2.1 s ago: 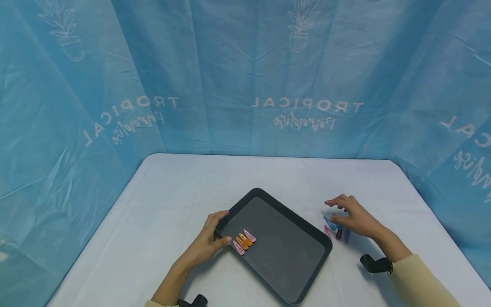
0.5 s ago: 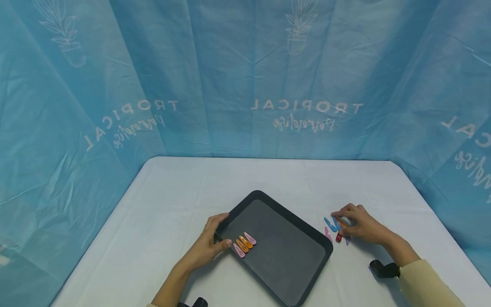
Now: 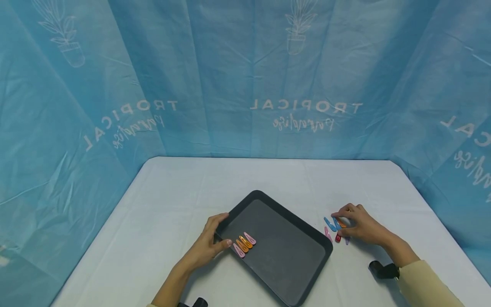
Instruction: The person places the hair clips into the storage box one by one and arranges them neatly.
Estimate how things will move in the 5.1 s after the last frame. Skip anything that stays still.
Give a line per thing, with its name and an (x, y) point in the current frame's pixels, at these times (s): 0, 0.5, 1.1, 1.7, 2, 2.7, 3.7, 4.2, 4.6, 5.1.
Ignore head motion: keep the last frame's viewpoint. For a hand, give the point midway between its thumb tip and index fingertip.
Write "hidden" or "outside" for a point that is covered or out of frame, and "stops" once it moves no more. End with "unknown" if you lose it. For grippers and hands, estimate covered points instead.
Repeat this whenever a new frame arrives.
blue hair clip: (337, 224) (335, 218) (292, 212) (257, 225) (255, 232) stops
right hand: (328, 224) (325, 217) (283, 211) (249, 224) (247, 231) (245, 234) (275, 213) (317, 211) (331, 217) (336, 220)

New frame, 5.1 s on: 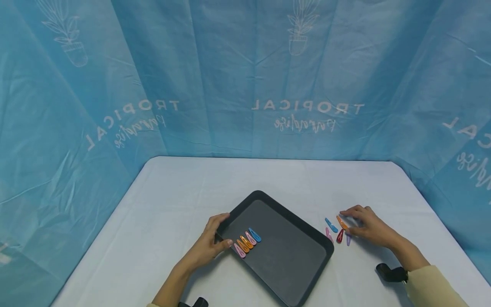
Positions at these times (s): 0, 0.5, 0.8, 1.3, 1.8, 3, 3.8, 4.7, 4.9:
orange hair clip: (342, 223) (342, 224) (342, 224) (331, 216) (293, 212) (259, 232) stops
right hand: (337, 221) (334, 222) (334, 222) (322, 214) (286, 212) (251, 231) (251, 230) (305, 210) (315, 213)

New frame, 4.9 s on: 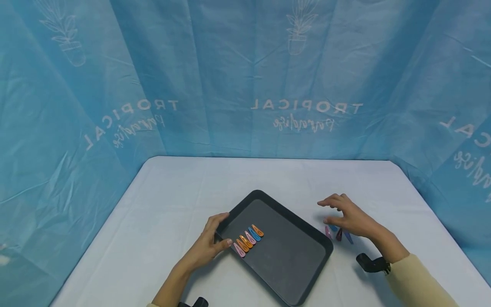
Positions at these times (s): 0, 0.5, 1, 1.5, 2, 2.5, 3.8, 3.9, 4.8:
blue hair clip: (332, 228) (332, 228) (330, 225) (330, 225) (330, 225) (323, 217) (262, 226) stops
right hand: (314, 212) (326, 220) (325, 222) (323, 222) (323, 222) (316, 216) (255, 224) stops

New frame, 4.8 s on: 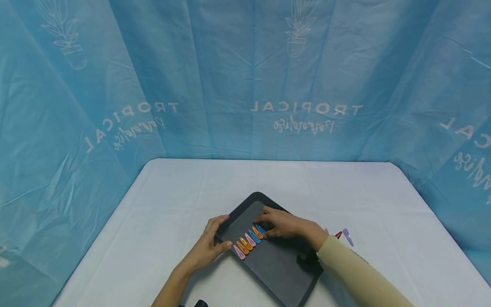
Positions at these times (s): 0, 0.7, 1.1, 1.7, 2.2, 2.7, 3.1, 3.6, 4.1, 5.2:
pink hair clip: (327, 231) (327, 231) (327, 231) (327, 231) (329, 235) (328, 235) (328, 234) (323, 221) (290, 216) (265, 226)
right hand: (253, 229) (261, 220) (290, 214) (320, 227) (323, 234) (321, 234) (322, 233) (314, 219) (282, 214) (257, 224)

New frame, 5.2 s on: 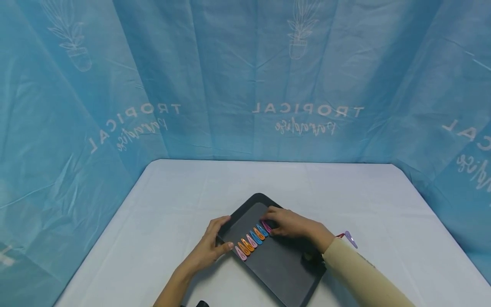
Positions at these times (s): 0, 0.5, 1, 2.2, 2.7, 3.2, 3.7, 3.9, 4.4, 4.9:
right hand: (259, 225) (258, 227) (259, 225) (331, 229) (331, 235) stops

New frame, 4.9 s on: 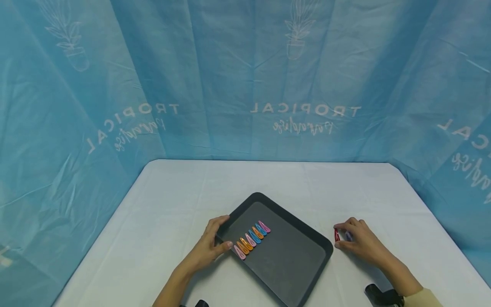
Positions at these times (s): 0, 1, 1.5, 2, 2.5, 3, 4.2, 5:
red hair clip: (337, 236) (305, 214) (278, 216) (270, 221) (268, 224) stops
right hand: (327, 235) (297, 214) (271, 214) (262, 219) (260, 223) (260, 224) (330, 225) (342, 239)

